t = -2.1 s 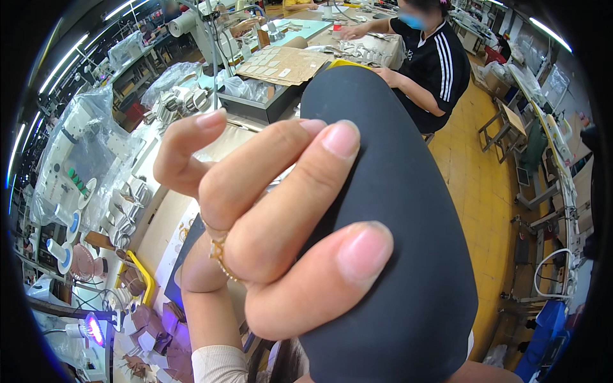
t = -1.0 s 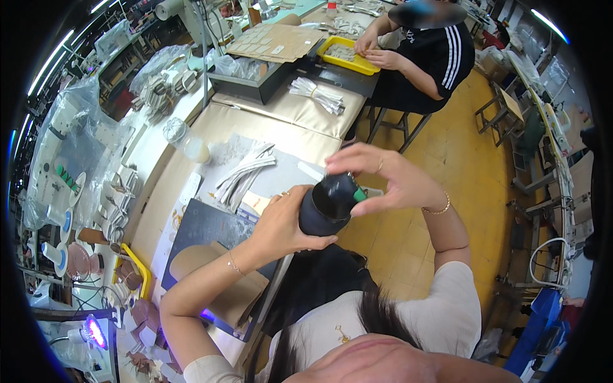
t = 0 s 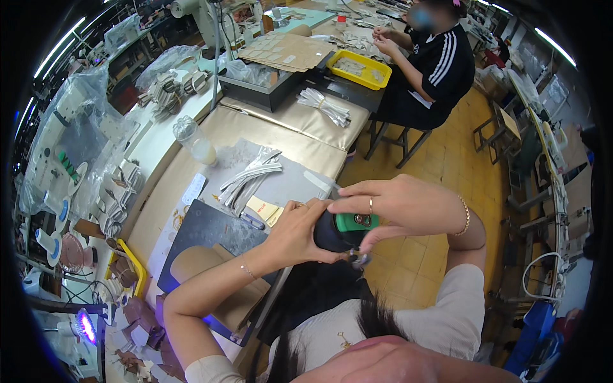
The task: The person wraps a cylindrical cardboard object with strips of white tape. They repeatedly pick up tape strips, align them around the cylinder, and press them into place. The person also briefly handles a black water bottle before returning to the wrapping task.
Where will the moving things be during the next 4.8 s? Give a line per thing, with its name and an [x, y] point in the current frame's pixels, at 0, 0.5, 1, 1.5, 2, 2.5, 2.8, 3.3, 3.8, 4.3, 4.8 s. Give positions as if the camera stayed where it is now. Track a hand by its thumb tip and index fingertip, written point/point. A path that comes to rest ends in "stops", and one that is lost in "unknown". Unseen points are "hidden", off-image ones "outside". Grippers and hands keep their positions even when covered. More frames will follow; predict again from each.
black water bottle: [328, 233] [324, 235] [325, 230] [324, 229] [328, 222] [379, 242] [373, 260] [358, 271] [339, 277] hidden hidden
black and green bottle lid with strap: [354, 222] [351, 222] [347, 210] [353, 209] [354, 212] [389, 234] [385, 255] [366, 272] [343, 279] hidden hidden
left hand: [340, 259]/[334, 204] [337, 260]/[334, 211] [340, 254]/[331, 200] [340, 250]/[334, 202] [338, 249]/[328, 198] [313, 281]/[322, 249] [308, 280]/[319, 250] [303, 277]/[313, 247] [303, 272]/[310, 245] [302, 270]/[312, 243] [304, 268]/[313, 240]
right hand: [367, 249]/[339, 208] [369, 250]/[346, 212] [363, 235]/[324, 197] [372, 229]/[329, 195] [353, 236]/[353, 192] [389, 244]/[392, 217] [384, 263]/[390, 242] [361, 277]/[368, 264] [345, 278]/[346, 269] [348, 271]/[347, 259] [351, 272]/[349, 272]

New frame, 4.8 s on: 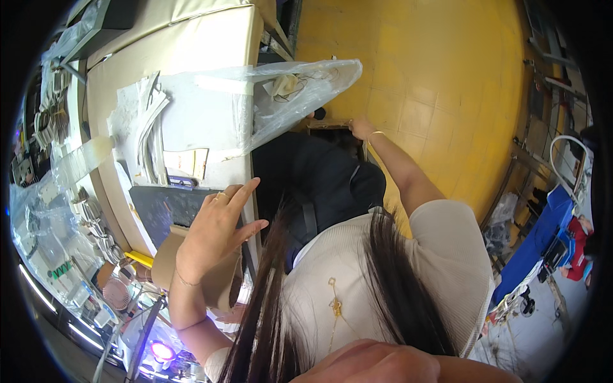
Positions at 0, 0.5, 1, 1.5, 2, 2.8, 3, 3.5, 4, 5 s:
cylindrical cardboard form: [193, 268] [193, 268] [193, 268] [193, 268] [193, 268] [193, 268] [193, 268] [204, 270] [202, 274] [204, 283]
left hand: [260, 225]/[256, 179] [259, 214]/[247, 174] [258, 209]/[244, 169] [259, 209]/[245, 169] [257, 210]/[243, 169] [227, 213]/[197, 171] [204, 255]/[165, 229] [167, 253]/[151, 255] [170, 259]/[150, 260] [385, 216]/[391, 203]
right hand: [351, 128]/[349, 127] [360, 125]/[360, 126] [361, 135]/[347, 129] [359, 130]/[354, 127] [356, 131]/[353, 131] [339, 129]/[336, 126] [312, 108]/[317, 111] [324, 164]/[308, 137] [194, 311]/[174, 306] [179, 292]/[177, 277]

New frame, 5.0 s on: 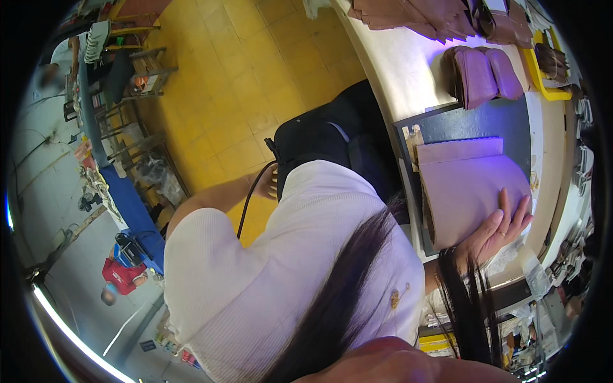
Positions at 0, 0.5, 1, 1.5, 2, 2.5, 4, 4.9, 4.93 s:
white tape strip: hidden hidden hidden hidden hidden hidden [495, 277] [482, 286] [480, 286]
left hand: [281, 168]/[286, 180] [290, 163]/[298, 172] [284, 159]/[291, 167] [268, 133]/[271, 138] [259, 66]/[252, 67] [430, 213]/[434, 192] unknown
right hand: [503, 213]/[506, 189] [503, 212]/[506, 187] [502, 212]/[505, 189] [492, 207]/[501, 190] [496, 264]/[502, 263] [488, 250]/[491, 251] [489, 277]/[494, 275] [480, 286]/[484, 278] [478, 288]/[482, 279]

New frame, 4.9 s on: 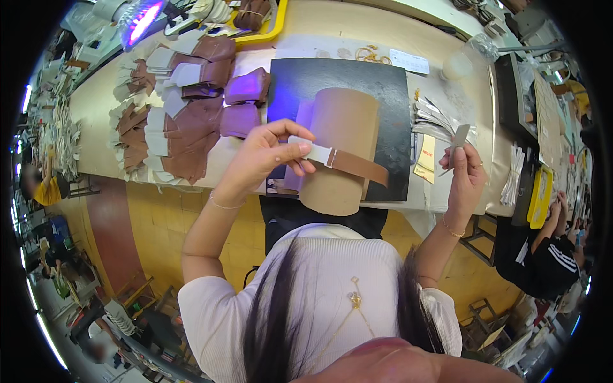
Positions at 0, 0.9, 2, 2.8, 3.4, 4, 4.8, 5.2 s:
white tape strip: [457, 146] [348, 174] [350, 174] [348, 178] [349, 181] [333, 181] [326, 181] [326, 181]
brown leather strap with grey tip: [343, 161] [346, 167] [349, 169] [348, 173] [348, 173] [333, 177] [325, 178] [327, 177]
left hand: [310, 146]/[311, 138] [306, 147]/[322, 153] [317, 165]/[322, 157] [317, 165]/[321, 160] [300, 165]/[305, 158] [298, 166]/[303, 158] [282, 161]/[287, 155] [297, 160]/[301, 156]
right hand: [457, 149]/[451, 141] [353, 170]/[359, 171] [356, 174]/[365, 173] [357, 173]/[368, 175] [378, 183]/[394, 181] [372, 173]/[381, 177] [374, 171]/[372, 176] [366, 169]/[373, 171]

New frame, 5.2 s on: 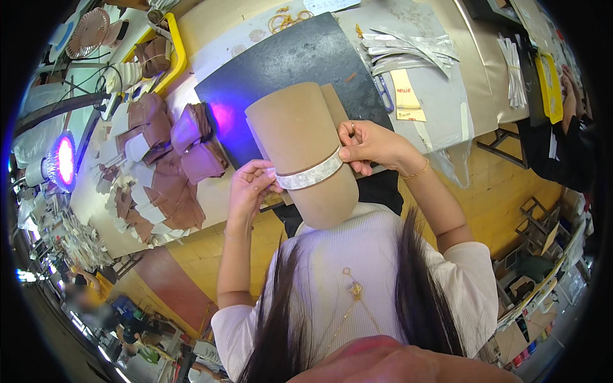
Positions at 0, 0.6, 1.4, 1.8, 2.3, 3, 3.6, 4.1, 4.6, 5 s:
white tape strip: [308, 177] [317, 158] [308, 168] [293, 157] [284, 66] stops
brown leather strap with grey tip: [308, 172] [316, 154] [307, 163] [293, 155] [285, 68] stops
white tape strip: hidden hidden hidden hidden hidden [445, 28] [471, 52] [417, 40] [451, 73] [316, 184]
brown leather strap with grey tip: hidden hidden hidden hidden hidden hidden hidden [100, 214] [329, 172] [316, 190]
left hand: [270, 172]/[273, 165] [254, 180]/[252, 171] [273, 172]/[276, 164] [243, 166]/[243, 153] [238, 72]/[234, 69] [106, 168]/[105, 167] [102, 151]/[97, 152] [97, 227]/[95, 216] [290, 181]/[291, 169] [261, 174]/[287, 170]
right hand: [336, 153]/[350, 147] [282, 229]/[270, 182] [350, 187]/[337, 141] [397, 109]/[397, 85] [415, 39]/[415, 33] [451, 40]/[448, 31] [476, 67]/[474, 59] [427, 53]/[421, 48] [460, 87]/[456, 75] [337, 175]/[338, 170]

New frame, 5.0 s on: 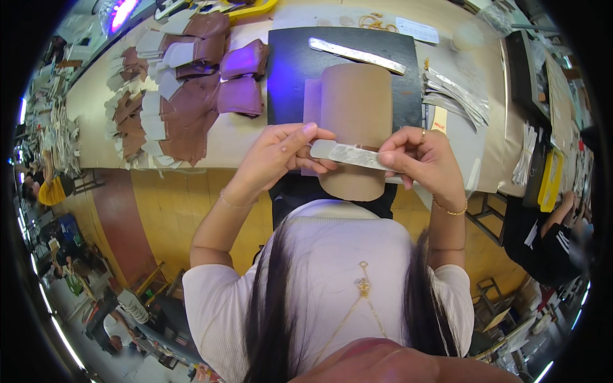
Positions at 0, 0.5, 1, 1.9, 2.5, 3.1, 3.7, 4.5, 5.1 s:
white tape strip: [359, 157] [351, 155] [351, 156] [357, 158] [353, 155] [344, 156] [343, 159] [340, 157] [359, 143]
brown leather strap with grey tip: [352, 165] [350, 160] [349, 161] [354, 164] [351, 149] [342, 151] [340, 156] [342, 154] [359, 140]
left hand: [313, 125]/[332, 137] [323, 150]/[330, 140] [322, 152]/[330, 143] [322, 150]/[328, 142] [293, 140]/[302, 130] [295, 141]/[302, 133] [300, 141]/[306, 135] [296, 138]/[302, 131] [292, 142]/[297, 134]
right hand: [384, 156]/[382, 154] [365, 154]/[370, 156] [364, 157]/[369, 157] [369, 158]/[380, 156] [389, 170]/[405, 170] [388, 161]/[395, 166] [385, 160]/[386, 166] [379, 161]/[379, 163] [305, 195]/[312, 149]

